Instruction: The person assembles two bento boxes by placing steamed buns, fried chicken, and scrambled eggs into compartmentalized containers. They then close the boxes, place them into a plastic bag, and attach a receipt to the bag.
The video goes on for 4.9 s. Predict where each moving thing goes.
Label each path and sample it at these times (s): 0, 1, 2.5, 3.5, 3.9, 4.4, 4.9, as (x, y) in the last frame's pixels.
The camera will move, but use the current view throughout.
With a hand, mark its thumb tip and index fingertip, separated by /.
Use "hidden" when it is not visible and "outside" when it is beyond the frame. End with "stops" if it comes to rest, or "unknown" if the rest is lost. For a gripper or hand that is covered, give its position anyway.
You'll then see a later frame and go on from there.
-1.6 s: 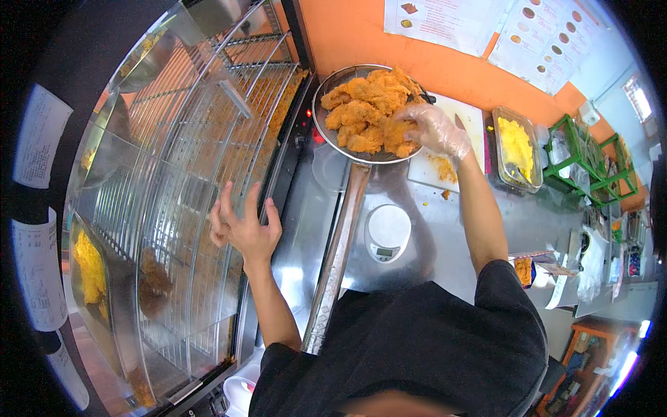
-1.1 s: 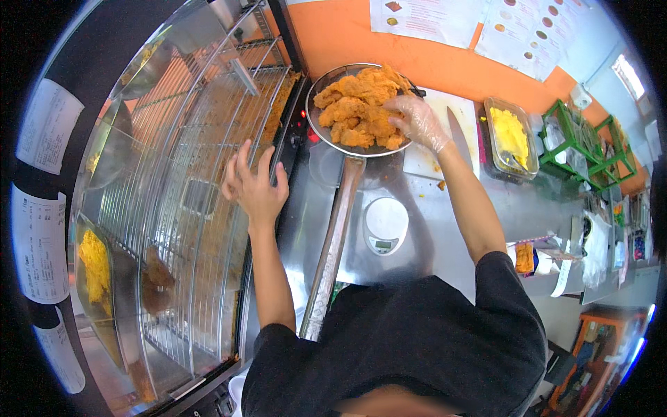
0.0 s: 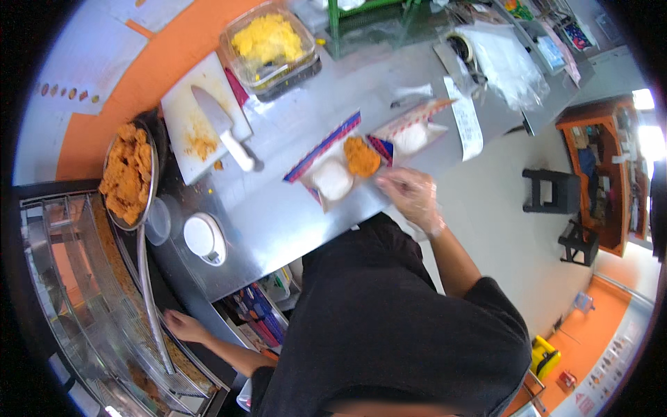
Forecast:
patterned takeaway box: (410, 133) (410, 133) (410, 127) (403, 135) (399, 133) (392, 120) (398, 127)
orange sauce packet: hidden hidden hidden (418, 171) (414, 142) (367, 137) (380, 134)
left hand: (170, 311)/(164, 312) (375, 133)/(380, 126) (400, 170)/(402, 157) (383, 152)/(374, 150) (378, 155)/(373, 152) (369, 157)/(365, 153) (371, 156)/(365, 153)
right hand: (382, 182)/(383, 178) outside unknown

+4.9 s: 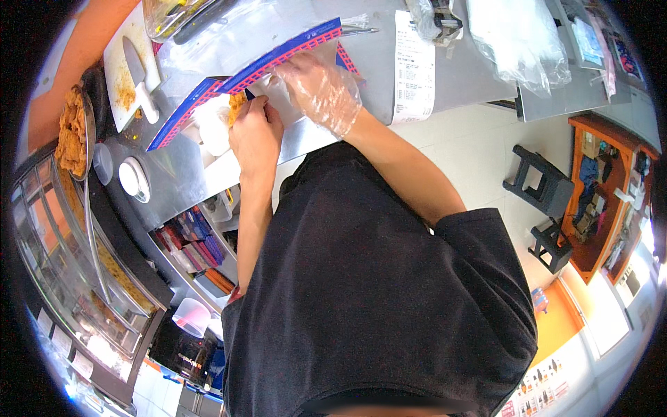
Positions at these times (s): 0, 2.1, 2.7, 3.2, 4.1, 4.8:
patterned takeaway box: (208, 121) (208, 121) (230, 108) (222, 122) (234, 121) (234, 121)
left hand: (267, 105)/(264, 100) (220, 151)/(206, 152) (206, 136)/(199, 125) (201, 134)/(193, 131) unknown

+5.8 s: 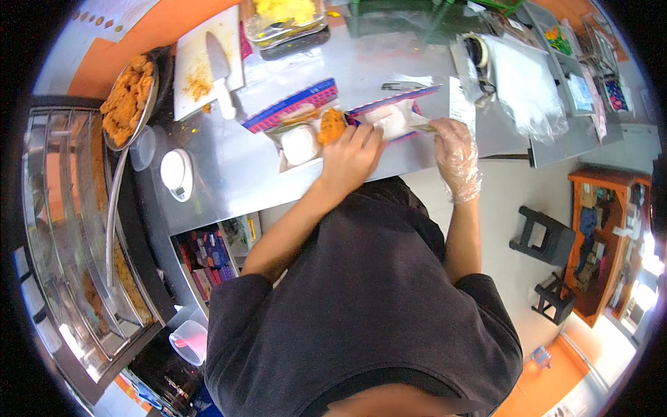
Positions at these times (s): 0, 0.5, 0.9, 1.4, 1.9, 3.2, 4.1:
patterned takeaway box: (390, 117) (381, 111) (373, 108) (373, 107) (370, 128) (399, 114) (399, 114)
green sauce packet: (425, 127) (379, 134) (363, 112) (363, 107) hidden hidden hidden
left hand: (374, 144)/(374, 132) (360, 109)/(359, 105) (346, 111)/(353, 100) (358, 116)/(360, 106) (343, 135)/(338, 124) (254, 219)/(257, 216) (209, 228)/(213, 225)
right hand: (441, 137)/(435, 123) (392, 145)/(386, 127) (367, 110)/(364, 95) (364, 117)/(363, 100) (468, 96)/(469, 98) (142, 90)/(133, 81) (146, 92)/(130, 97)

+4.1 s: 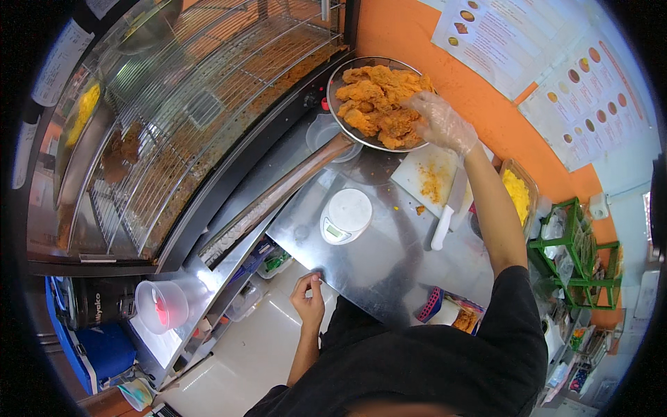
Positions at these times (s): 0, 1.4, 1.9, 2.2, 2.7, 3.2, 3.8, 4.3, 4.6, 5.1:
patterned takeaway box: (478, 322) (480, 332) (478, 322) (481, 325) (488, 337) stops
fried chicken piece: hidden (489, 357) (485, 327) (495, 334) (496, 343) stops
metal measuring scoop: (504, 224) (504, 224) (504, 224) (504, 224) (504, 224) (504, 224) (514, 212) (516, 210) (501, 220) (502, 214)
left hand: (315, 276)/(318, 276) (464, 347)/(474, 341) (469, 345)/(473, 337) (472, 338)/(477, 331) (466, 353)/(476, 347) (488, 238)/(491, 229) (487, 222)/(488, 197) (491, 227)/(490, 202) stops
right hand: (417, 131)/(402, 109) (495, 358)/(493, 347) (489, 327)/(492, 321) (488, 335)/(499, 330) (511, 347)/(514, 341) (500, 230)/(498, 228) (497, 231)/(497, 231) (500, 228)/(502, 231) (493, 229)/(494, 229) (500, 225)/(497, 231)

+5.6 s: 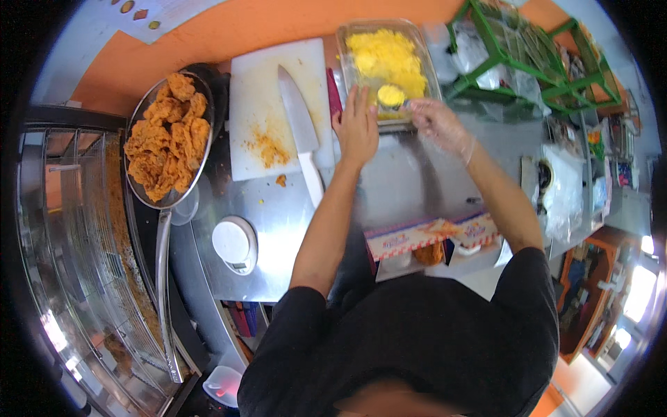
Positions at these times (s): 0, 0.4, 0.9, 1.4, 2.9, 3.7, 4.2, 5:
metal measuring scoop: (391, 99) (508, 163) (470, 247) (455, 241) (374, 107) (375, 100) (370, 98) (419, 97)
portion of scrambled egg: (391, 95) (514, 154) (466, 240) (438, 241) (454, 251) stops
portion of scrambled egg: hidden hidden hidden hidden hidden hidden (370, 94) (421, 93)
left hand: (373, 109)/(364, 88) (373, 95)/(353, 74) (440, 264)/(452, 256) (432, 262)/(436, 254) (372, 118)/(356, 92) (371, 116)/(358, 90) (369, 112)/(356, 88) (374, 103)/(364, 79)
right hand: (411, 104)/(402, 110) (524, 189)/(508, 184) (474, 262)/(468, 257) (457, 263)/(459, 249) (388, 113)/(393, 117) (392, 103)/(389, 100) (389, 100)/(392, 105) (442, 107)/(431, 111)

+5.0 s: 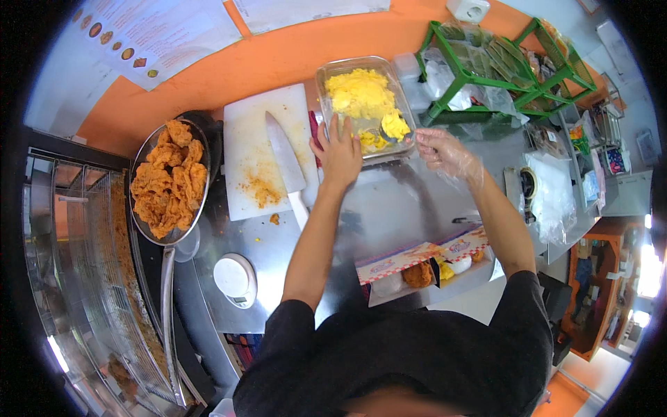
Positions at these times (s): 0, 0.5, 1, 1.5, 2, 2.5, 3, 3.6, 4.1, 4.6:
metal measuring scoop: (393, 129) (458, 249) (373, 276) (371, 270) (404, 222) (368, 126) (369, 134) stops
portion of scrambled egg: (395, 125) (463, 250) (368, 278) (367, 286) (372, 289) stops
black pen: (464, 220) hidden hidden hidden hidden hidden hidden hidden hidden (479, 216)
left hand: (355, 140)/(343, 119) (325, 240)/(313, 226) (355, 281)/(345, 269) (356, 283)/(350, 269) (361, 284)/(356, 268) (361, 287)/(352, 274) (358, 346)/(324, 335) (251, 259)/(248, 258) (343, 308)/(336, 304) (481, 279)/(493, 264)
right hand: (416, 136)/(406, 141) (483, 261)/(470, 259) (387, 287)/(384, 280) (399, 290)/(389, 276) (423, 256)/(420, 236) (376, 132)/(380, 127) (282, 319)/(277, 293) (334, 340)/(324, 325) (483, 222)/(480, 213) (481, 225)/(480, 219)

